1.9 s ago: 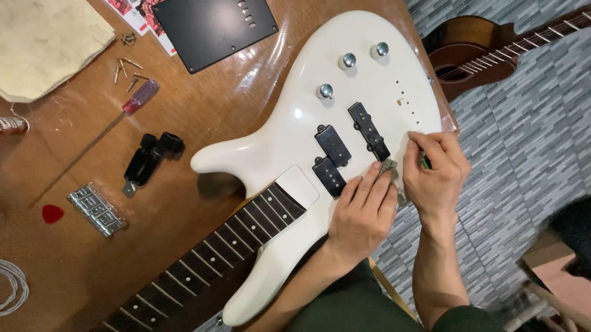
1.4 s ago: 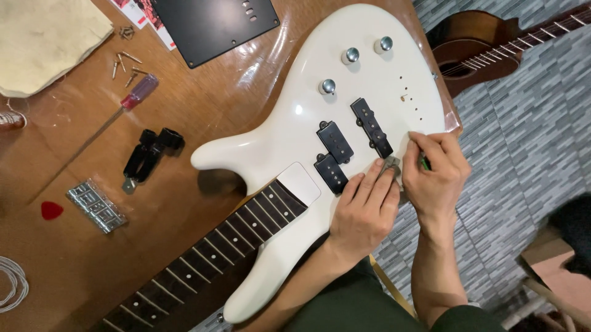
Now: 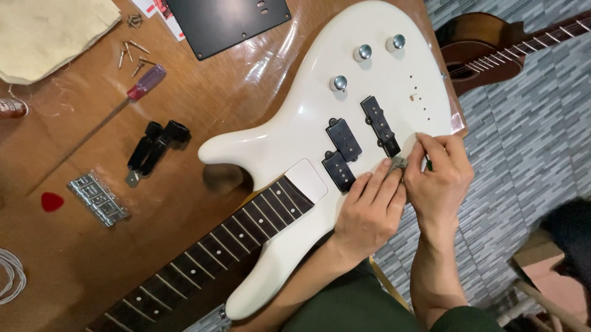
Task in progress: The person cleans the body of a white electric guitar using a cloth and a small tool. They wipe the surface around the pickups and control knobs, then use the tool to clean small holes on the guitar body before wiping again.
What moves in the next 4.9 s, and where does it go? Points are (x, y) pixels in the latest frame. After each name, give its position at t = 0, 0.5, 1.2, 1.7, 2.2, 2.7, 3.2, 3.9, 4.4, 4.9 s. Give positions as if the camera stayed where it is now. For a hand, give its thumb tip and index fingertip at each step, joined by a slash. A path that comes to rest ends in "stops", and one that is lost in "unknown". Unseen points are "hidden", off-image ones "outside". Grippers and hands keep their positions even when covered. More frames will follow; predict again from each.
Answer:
small green-handled tool: (428, 163) (429, 161) (432, 160) (434, 156) (437, 154) (435, 153) (430, 153) (422, 138) (442, 127) (447, 123)
left hand: (400, 194)/(403, 183) (399, 194)/(402, 184) (398, 190)/(403, 183) (397, 192)/(402, 184) (398, 186)/(400, 185) (397, 186)/(401, 185) (400, 197)/(401, 185) (396, 185)/(398, 177) (396, 184)/(399, 178) (396, 180)/(398, 178)
right hand: (425, 137)/(419, 134) (425, 137)/(419, 133) (431, 134)/(426, 130) (432, 133)/(426, 129) (435, 132)/(427, 126) (434, 131)/(427, 126) (431, 132)/(427, 128) (427, 139)/(426, 126) (442, 126)/(439, 123) (443, 113)/(447, 111)

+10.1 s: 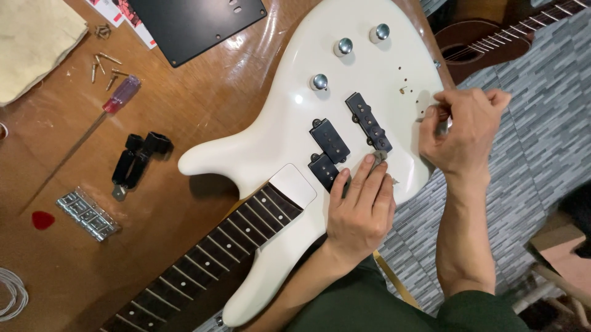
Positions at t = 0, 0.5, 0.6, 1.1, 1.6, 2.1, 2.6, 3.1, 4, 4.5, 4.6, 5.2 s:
gray cleaning cloth: (380, 158) (382, 160) (382, 155) (420, 157) (398, 155) (399, 131) (403, 141) (424, 102) (394, 250) (406, 225) (446, 196) (413, 136)
small green-handled tool: (440, 115) (444, 112) (448, 113) (404, 160) (345, 221) (338, 226) stops
left hand: (389, 184)/(391, 180) (390, 186)/(393, 179) (393, 186)/(399, 176) (415, 181)/(435, 163) (336, 212)/(358, 196) (349, 212)/(358, 202) (351, 214)/(361, 204) (350, 212)/(365, 203) (378, 218)/(380, 241) (369, 206)/(375, 224) (365, 206)/(370, 211) (383, 219)/(371, 198)
right hand: (439, 107)/(440, 99) (441, 100)/(445, 94) (448, 105)/(453, 100) (483, 165)/(472, 151) (385, 188)/(392, 177) (412, 129)/(412, 116) (411, 137)/(415, 123) (432, 115)/(417, 106) (393, 222)/(401, 214) (430, 209)/(427, 219) (454, 173)/(463, 186) (413, 136)/(413, 128)

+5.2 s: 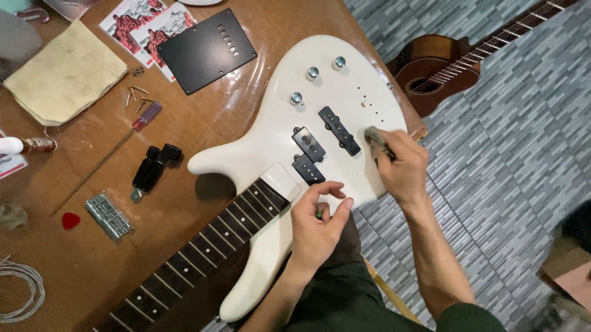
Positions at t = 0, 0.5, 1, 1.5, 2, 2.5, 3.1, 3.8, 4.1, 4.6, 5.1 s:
gray cleaning cloth: (377, 140) (387, 194) (356, 187) (340, 218) (339, 219) (454, 161) (380, 118) (396, 93) (397, 102) (385, 97) (358, 89)
small green-handled tool: (319, 214) (326, 203) hidden hidden hidden (294, 211) (324, 213) (320, 215) (317, 217) (318, 221) (321, 221)
left hand: (353, 202)/(343, 187) (356, 187)/(354, 179) (315, 182)/(333, 190) (330, 195)/(335, 199) (316, 184)/(325, 194) (312, 192)/(317, 191) (344, 205)/(343, 200) (339, 205)/(340, 201) (337, 204)/(337, 200) (337, 205)/(339, 202) (341, 207)/(340, 206)
right hand: (377, 140)/(375, 133) (367, 189)/(377, 184) (413, 187)/(398, 190) (353, 204)/(349, 213) (349, 206)/(344, 203) (437, 163)/(453, 149) (367, 158)/(370, 129) (377, 139)/(379, 117) (388, 139)/(390, 122) (380, 130)/(375, 110) (360, 128)/(348, 111)

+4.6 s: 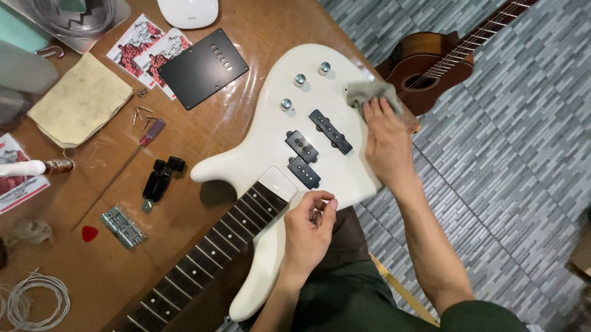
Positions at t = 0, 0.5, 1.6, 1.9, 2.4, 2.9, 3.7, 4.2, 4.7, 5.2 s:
gray cleaning cloth: (372, 96) (346, 91) (373, 101) (366, 93) (371, 95) (379, 101) (383, 86) (374, 118) (353, 66) (373, 72)
right hand: (370, 128)/(363, 109) (351, 128)/(337, 112) (370, 134)/(367, 109) (367, 123)/(362, 101) (377, 127)/(371, 105) (381, 131)/(376, 110) (387, 125)/(384, 101) (365, 154)/(369, 127) (359, 95)/(355, 77) (381, 100)/(374, 81)

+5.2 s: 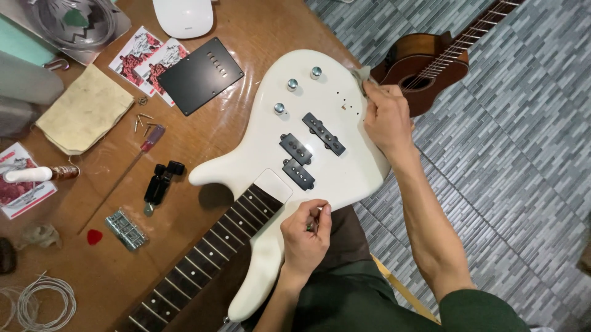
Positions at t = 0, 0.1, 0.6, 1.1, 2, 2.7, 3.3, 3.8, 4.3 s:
gray cleaning cloth: (363, 75) (367, 84) (362, 143) (347, 186) (346, 170) stops
small green-handled tool: (311, 224) (310, 224) (309, 224) (336, 186) (379, 124) (380, 124) (380, 126) (392, 127) (386, 134)
left hand: (327, 208)/(325, 206) (326, 208)/(325, 206) (325, 207)/(326, 207) (319, 195)/(339, 170) (354, 182)/(356, 180) stops
right hand: (372, 101)/(364, 84) (372, 110)/(366, 93) (358, 174)/(360, 158) (326, 206)/(326, 193) (369, 120)/(378, 124) (370, 122)/(378, 125) (371, 121)/(379, 126) (384, 123)/(378, 122) (382, 133)/(374, 128)

